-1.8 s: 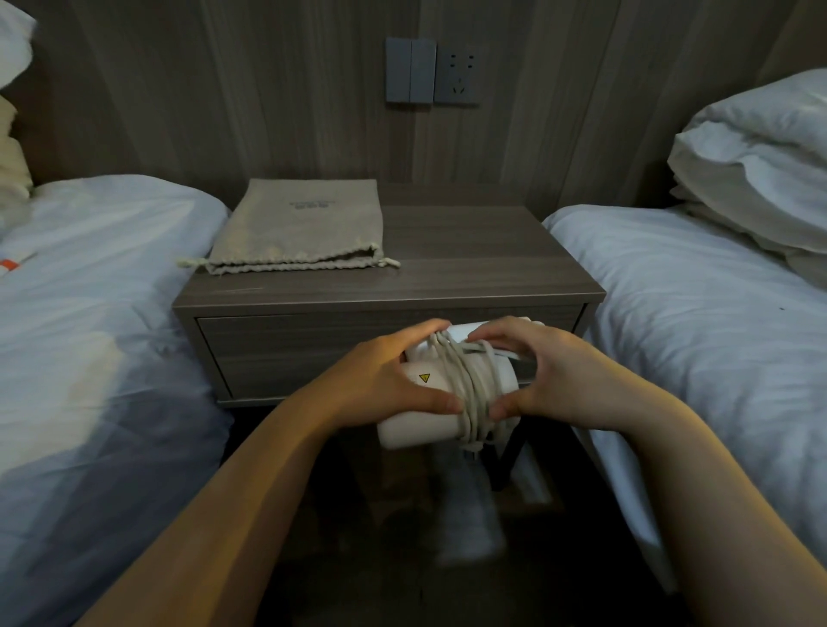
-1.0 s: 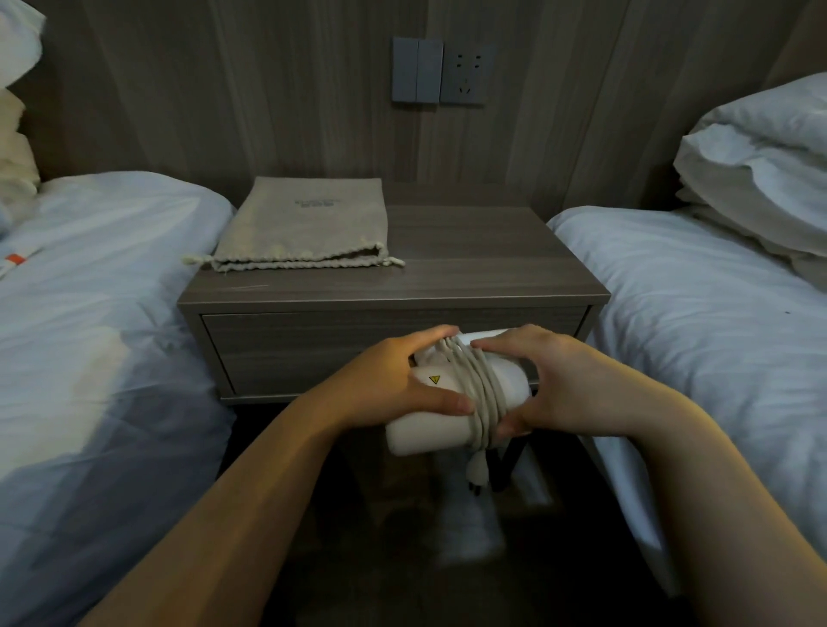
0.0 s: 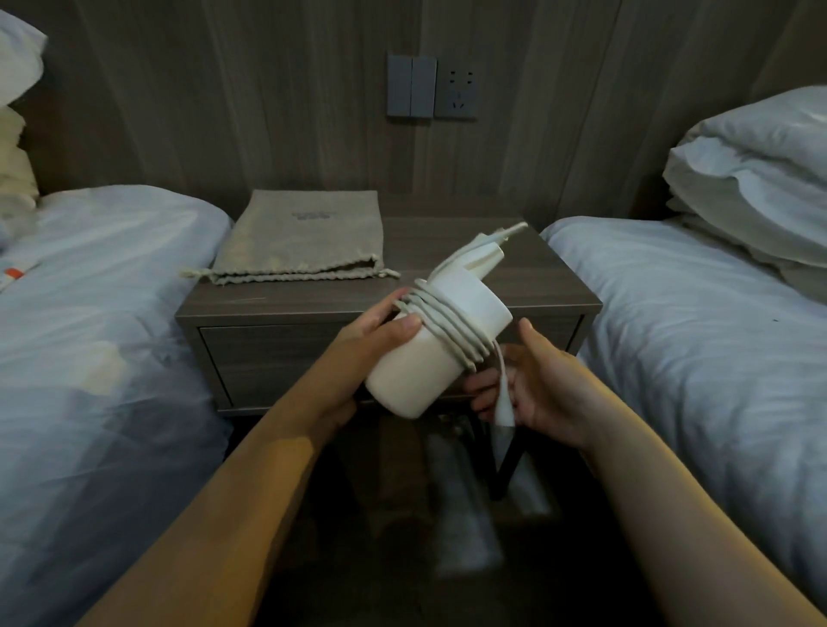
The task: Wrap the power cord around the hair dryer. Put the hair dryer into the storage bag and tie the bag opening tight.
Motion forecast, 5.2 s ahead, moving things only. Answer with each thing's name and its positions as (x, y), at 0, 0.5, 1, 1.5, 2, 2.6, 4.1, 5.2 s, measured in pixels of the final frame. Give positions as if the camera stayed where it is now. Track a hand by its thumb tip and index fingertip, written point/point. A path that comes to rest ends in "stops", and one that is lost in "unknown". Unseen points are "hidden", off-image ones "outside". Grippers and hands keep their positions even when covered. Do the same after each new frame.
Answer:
white hair dryer with cord: (442, 334) (445, 322) (463, 329) (475, 330) (480, 248) (511, 273) (473, 277) (467, 269)
beige drawstring storage bag: (306, 237) (306, 237) (306, 237) (306, 237) (306, 237) (343, 246) (313, 243) (358, 248)
left hand: (423, 323)/(420, 292) (443, 327)/(410, 267) (481, 380)/(448, 270) (490, 389)/(463, 267) (335, 273)/(324, 250) (386, 302)/(375, 300) (430, 225)/(428, 234) (420, 317)/(397, 314)
right hand: (510, 325)/(465, 362) (490, 359)/(460, 358) (497, 312)/(459, 337) (489, 304)/(463, 321) (515, 216)/(489, 239) (557, 241)/(517, 261) (508, 240)/(487, 277) (483, 236)/(467, 260)

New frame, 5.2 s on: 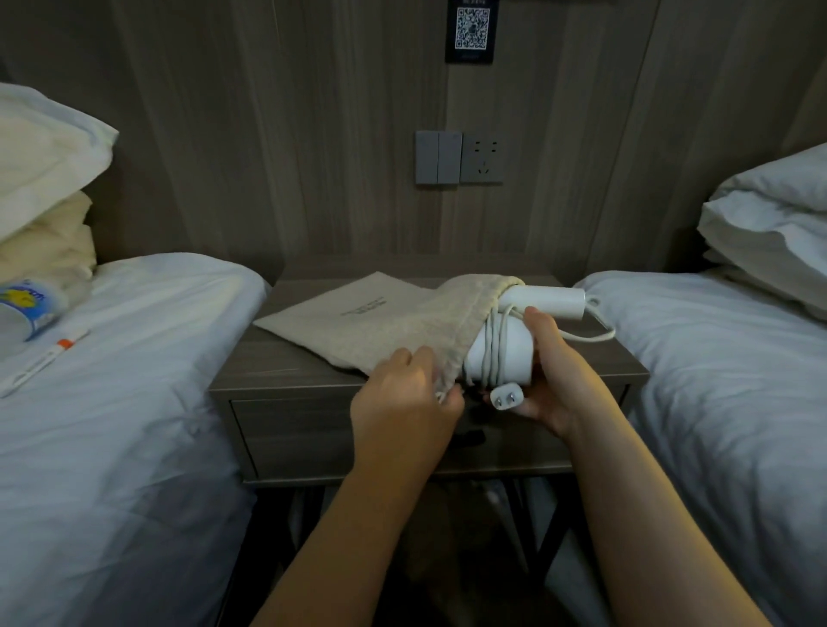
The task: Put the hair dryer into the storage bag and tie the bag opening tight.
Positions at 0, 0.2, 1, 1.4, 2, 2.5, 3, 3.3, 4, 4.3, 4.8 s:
white hair dryer with cord: (501, 340) (497, 336) (461, 319) (458, 319) (414, 319) (422, 317) (399, 334) (410, 332) (410, 339) (404, 336) (389, 326)
beige drawstring storage bag: (390, 323) (387, 323) (349, 302) (349, 296) (328, 295) (332, 293) (377, 283) (381, 277) (432, 306) (415, 293) (410, 286)
left hand: (454, 393)/(430, 392) (436, 368)/(414, 384) (398, 335)/(391, 359) (389, 327)/(383, 340) (358, 326)/(350, 343) (361, 331)/(355, 351) (365, 318)/(350, 286) (438, 380)/(387, 276) (439, 344)/(386, 272) (413, 361)/(382, 282) (355, 318)/(350, 295)
right hand: (518, 307)/(501, 329) (514, 307)/(501, 328) (422, 358)/(429, 340) (403, 340)/(455, 332) (396, 374)/(419, 337) (493, 283)/(465, 298) (470, 334)/(459, 328) (462, 324)/(463, 324) (467, 361)/(460, 366) (439, 324)/(450, 289) (390, 319)/(414, 276)

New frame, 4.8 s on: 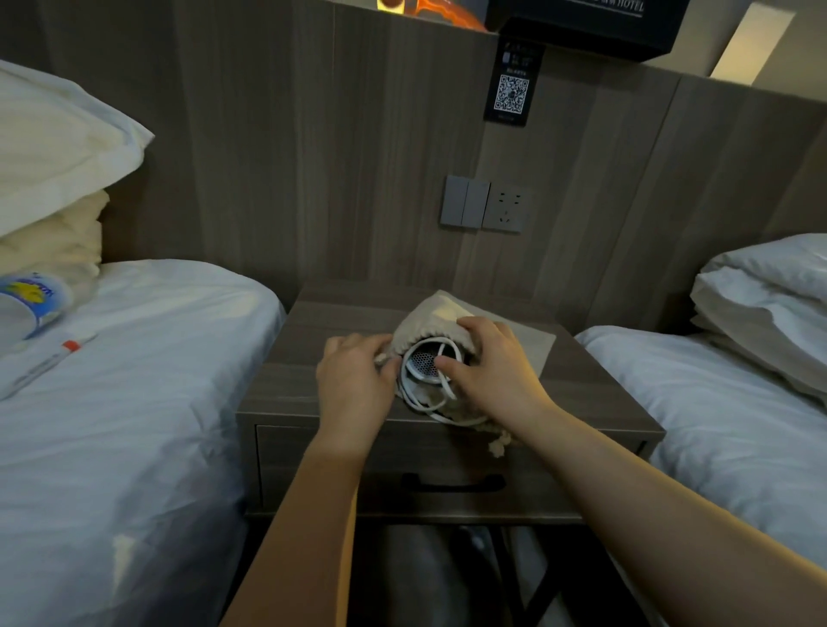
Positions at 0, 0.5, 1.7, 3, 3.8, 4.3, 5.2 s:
white hair dryer with cord: (429, 363) (430, 369) (443, 367) (450, 378) (456, 376) (496, 370) hidden
beige drawstring storage bag: (455, 326) (449, 326) (451, 332) (448, 333) (450, 341) (523, 357) (537, 595)
left hand: (394, 351)/(388, 327) (390, 349)/(390, 352) (401, 369)/(405, 371) (409, 390)/(409, 390) (414, 388)/(397, 353) (429, 309)/(451, 335) (455, 422)/(470, 464)
right hand: (433, 357)/(456, 316) (446, 395)/(459, 358) (467, 377)/(488, 358) (503, 383)/(508, 384) (513, 390)/(531, 400) (588, 336)/(581, 392) (628, 430)/(654, 485)

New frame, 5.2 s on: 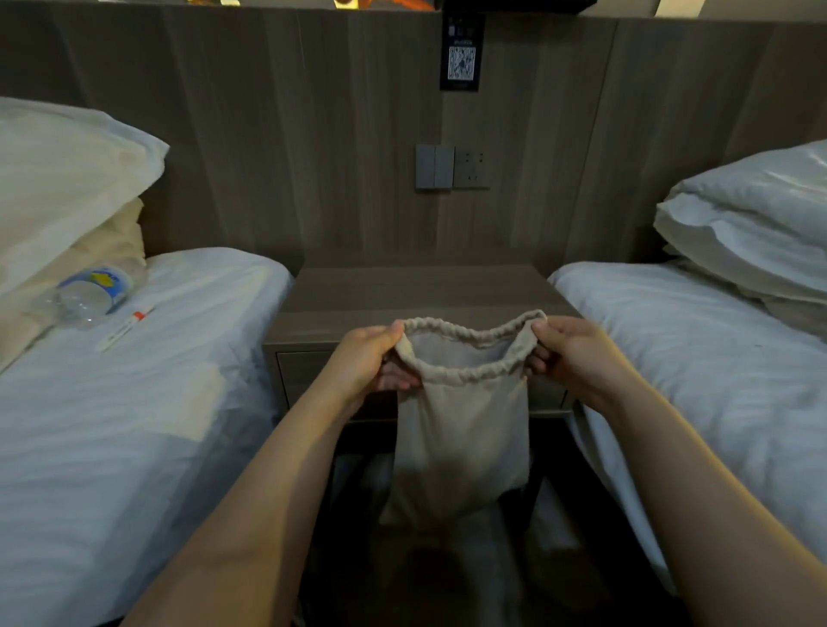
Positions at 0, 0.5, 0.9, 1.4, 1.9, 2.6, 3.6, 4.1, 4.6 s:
beige drawstring storage bag: (463, 424) (476, 423) (481, 439) (517, 469) (428, 470) (490, 461) (473, 433) (502, 471) (480, 464)
left hand: (403, 322)/(412, 346) (385, 342)/(385, 366) (370, 350)/(378, 363) (495, 422)/(487, 372) (470, 401)/(454, 409) (450, 400)/(446, 400) (394, 344)/(404, 358) (490, 418)/(486, 384) (471, 370)/(482, 378)
right hand: (530, 317)/(540, 347) (561, 326)/(576, 353) (607, 293)/(603, 314) (528, 298)/(531, 324) (528, 351)/(517, 346) (499, 351)/(495, 371) (569, 342)/(552, 370) (533, 330)/(534, 361) (523, 349)/(511, 379)

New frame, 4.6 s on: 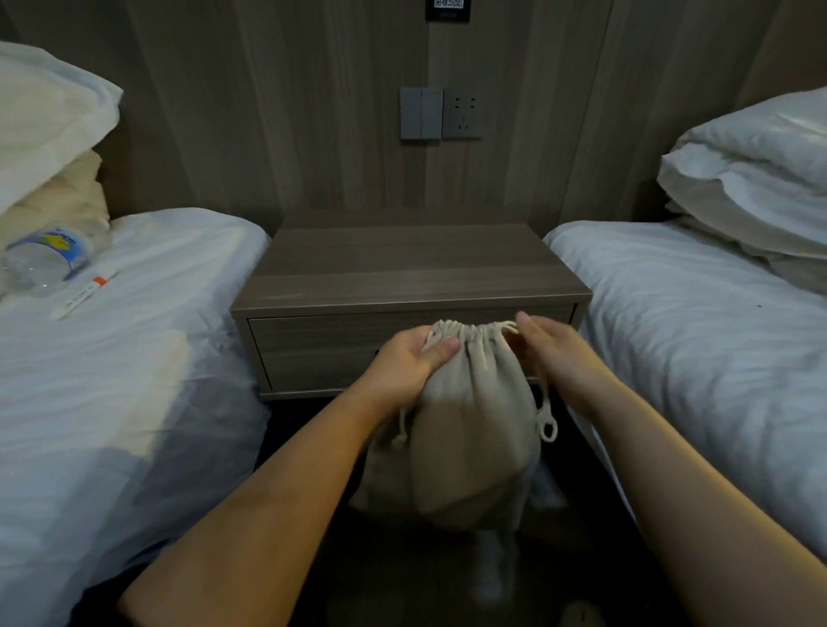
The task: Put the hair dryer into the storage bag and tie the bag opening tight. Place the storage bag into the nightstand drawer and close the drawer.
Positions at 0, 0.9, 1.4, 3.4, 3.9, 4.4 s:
beige drawstring storage bag: (463, 433) (479, 409) (493, 390) (521, 348) (532, 331) (486, 342)
wooden nightstand drawer with black handle: (381, 346) (381, 346) (381, 346) (401, 347) (412, 387) (400, 455)
left hand: (455, 335)/(466, 343) (439, 358)/(447, 351) (457, 430)/(476, 325) (404, 373)/(402, 367) (384, 308)/(396, 325) (353, 284)/(421, 314)
right hand: (511, 312)/(498, 344) (496, 346)/(496, 333) (542, 317)/(531, 317) (594, 298)/(576, 313) (584, 320)/(576, 297) (553, 324)/(538, 325)

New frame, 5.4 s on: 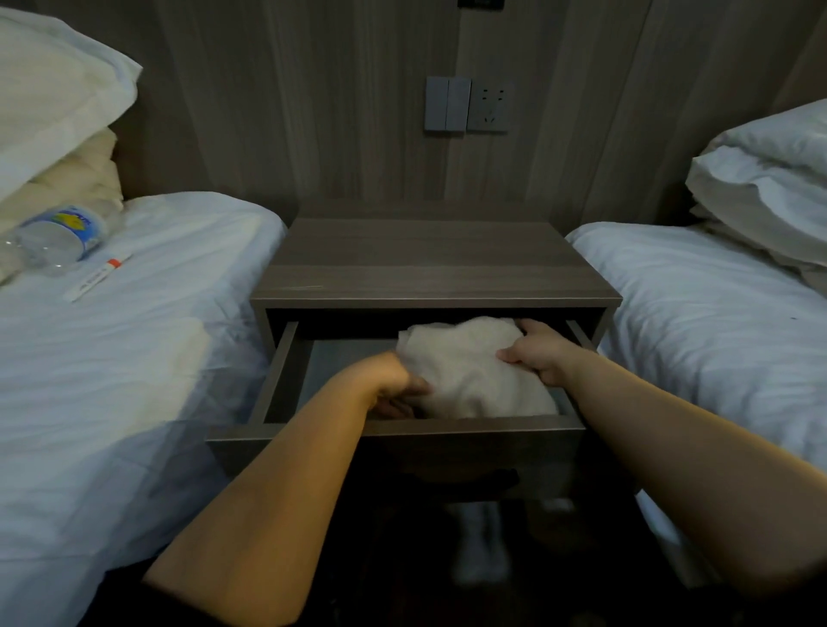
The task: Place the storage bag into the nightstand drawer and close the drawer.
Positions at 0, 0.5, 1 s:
beige drawstring storage bag: (472, 372) (475, 346) (475, 346)
wooden nightstand drawer with black handle: (452, 468) (452, 468) (452, 402)
left hand: (432, 386)/(417, 372) (473, 386)/(473, 373) (450, 384)/(454, 344)
right hand: (497, 357)/(507, 328) (489, 399)/(476, 384) (497, 396)/(491, 366)

